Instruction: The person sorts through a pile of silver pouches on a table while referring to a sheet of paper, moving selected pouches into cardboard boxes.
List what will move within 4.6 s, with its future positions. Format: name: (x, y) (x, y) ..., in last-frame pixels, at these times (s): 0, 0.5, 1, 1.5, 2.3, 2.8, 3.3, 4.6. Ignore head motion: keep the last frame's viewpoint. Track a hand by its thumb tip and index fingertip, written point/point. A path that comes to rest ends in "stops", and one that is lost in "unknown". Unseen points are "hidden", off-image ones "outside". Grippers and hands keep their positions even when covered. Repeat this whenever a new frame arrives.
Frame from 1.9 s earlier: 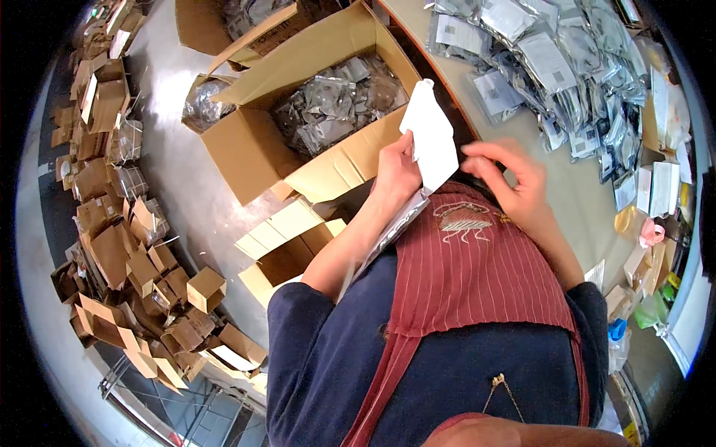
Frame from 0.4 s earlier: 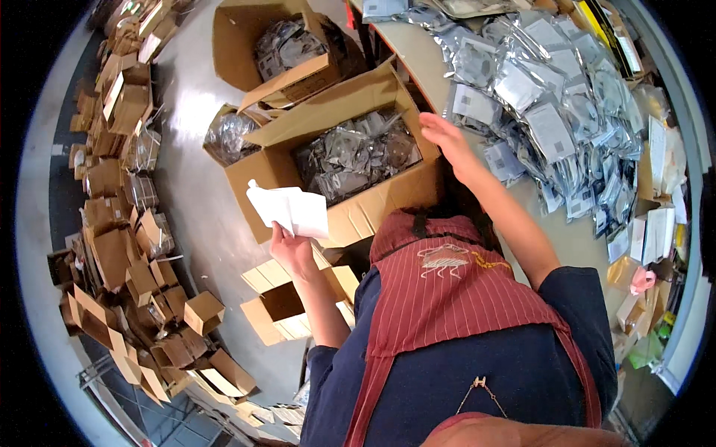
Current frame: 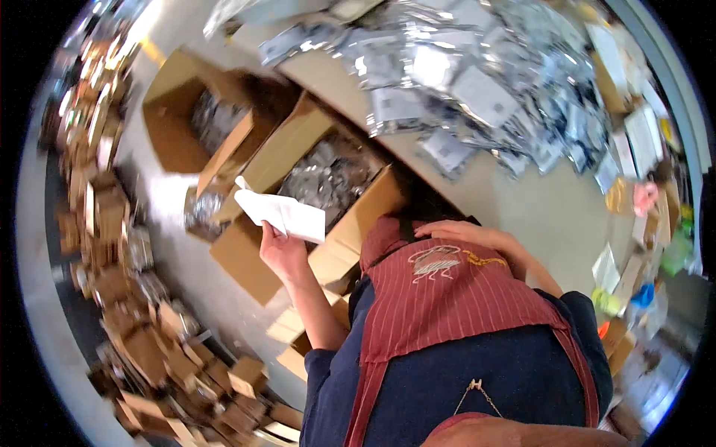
white sticker sheets: (282, 213) (390, 131) (482, 111) (443, 110) (515, 131) (518, 152) (484, 125) (472, 118)
left hand: (263, 222)/(270, 208) (366, 103)/(377, 97) (472, 72)/(473, 72) (429, 75)/(434, 74) (524, 104)/(517, 104) (530, 126)/(520, 117) (472, 103)/(472, 98) (471, 92)/(476, 92)
right hand: (434, 237)/(421, 237) (512, 223)/(506, 213) (496, 139)/(506, 109) (535, 180)/(548, 156) (571, 271)/(583, 266) (547, 202)/(550, 206) (516, 161)/(537, 144) (507, 147)/(532, 129)

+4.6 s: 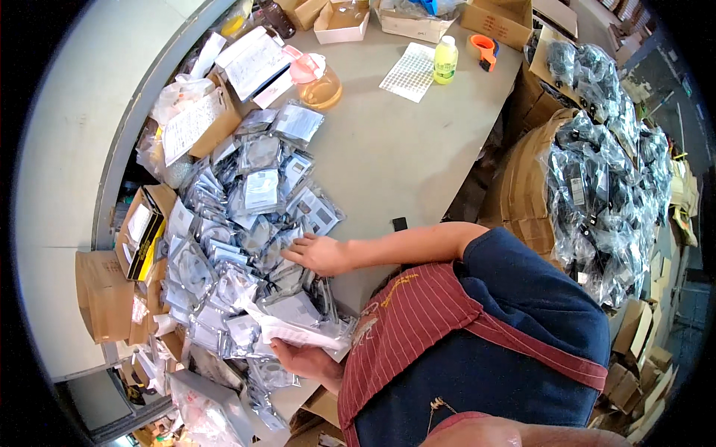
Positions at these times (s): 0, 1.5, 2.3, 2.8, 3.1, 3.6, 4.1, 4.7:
white sticker sheets: (293, 329) (298, 318) (293, 325) (296, 310) (302, 331) (304, 292) (268, 339) (283, 374)
silver pouch: (262, 190) (262, 190) (322, 156) (340, 176) stops
silver pouch: hidden (246, 204) (246, 204) (244, 198) (268, 179) (380, 153) stops
silver pouch: hidden (293, 262) (293, 262) (293, 262) (293, 262) (293, 262) (298, 271) (353, 256)
left hand: (272, 342)/(271, 325) (274, 335)/(275, 328) (275, 343)/(276, 341) (278, 336)/(284, 334) (283, 354)/(285, 353) (274, 313)/(275, 306) (259, 372)/(258, 367) (279, 403)/(275, 396)
right hand: (312, 267)/(285, 250) (386, 211)/(358, 190) (329, 133)/(313, 138) (266, 218)/(260, 184) (293, 182)/(295, 169) (404, 160)/(408, 161) (336, 239)/(310, 236) (382, 234)/(397, 231)

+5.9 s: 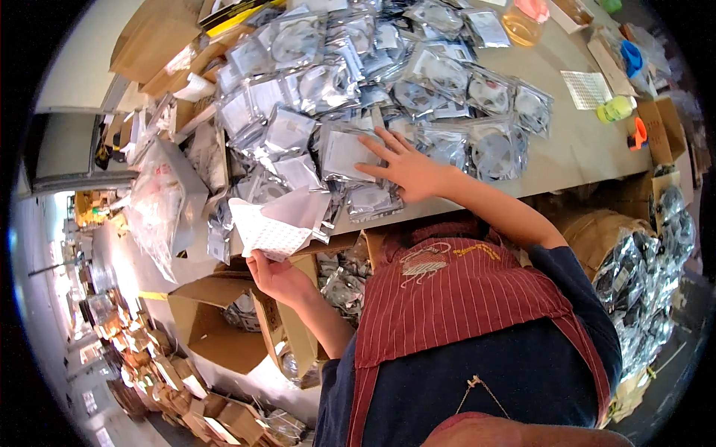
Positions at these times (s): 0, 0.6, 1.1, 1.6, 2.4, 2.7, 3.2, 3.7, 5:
white sticker sheets: (277, 225) (288, 215) (287, 210) (299, 195) (285, 223) (293, 198) (285, 227) (281, 245) (288, 240)
silver pouch: (349, 153) (360, 164) (560, 162) (547, 161) stops
silver pouch: hidden hidden hidden hidden (588, 147) (584, 161) (574, 166) stops
left hand: (255, 254)/(255, 245) (267, 240)/(269, 238) (264, 235)/(267, 226) (269, 219)/(274, 212) (265, 252)/(268, 239) (265, 223)/(270, 217) (266, 256)/(268, 250) (263, 274)/(263, 264) (269, 268)/(269, 262)
right hand: (405, 185)/(360, 166) (380, 190)/(377, 158) (566, 174)/(568, 167) (499, 160)/(503, 144) (614, 149)/(613, 149) (603, 147)/(609, 145) (499, 124)/(499, 103) (388, 143)/(374, 137) (397, 236)/(391, 231)

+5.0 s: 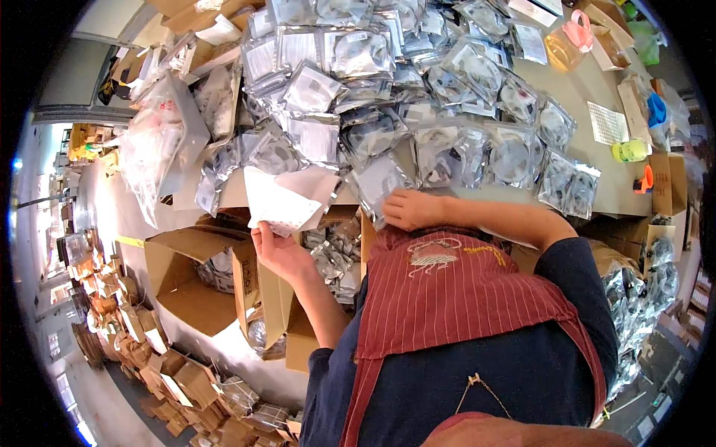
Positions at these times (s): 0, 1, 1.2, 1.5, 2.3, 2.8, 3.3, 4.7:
white sticker sheets: (288, 199) (310, 231) (313, 226) (315, 219) (317, 215) (347, 191) (356, 195) (353, 211)
silver pouch: (378, 188) (325, 161) (329, 166) (319, 158) stops
silver pouch: (375, 134) (375, 134) (371, 140) (371, 159) stops
silver pouch: (439, 156) (439, 156) (439, 156) (439, 156) (429, 161) (413, 156) stops
left hand: (261, 225)/(262, 219) (287, 213)/(292, 202) (292, 210)/(300, 199) (297, 202)/(311, 198) (285, 214)/(286, 204) (312, 201)/(314, 193) (334, 194)/(334, 196) (330, 206)/(326, 207)
right hand: (398, 218)/(393, 212) (383, 151)/(367, 130) (382, 158)/(379, 149) (372, 197)/(368, 194) (434, 178)/(427, 153) (415, 167)/(412, 151) (392, 196)/(384, 167) (384, 185)/(375, 179)

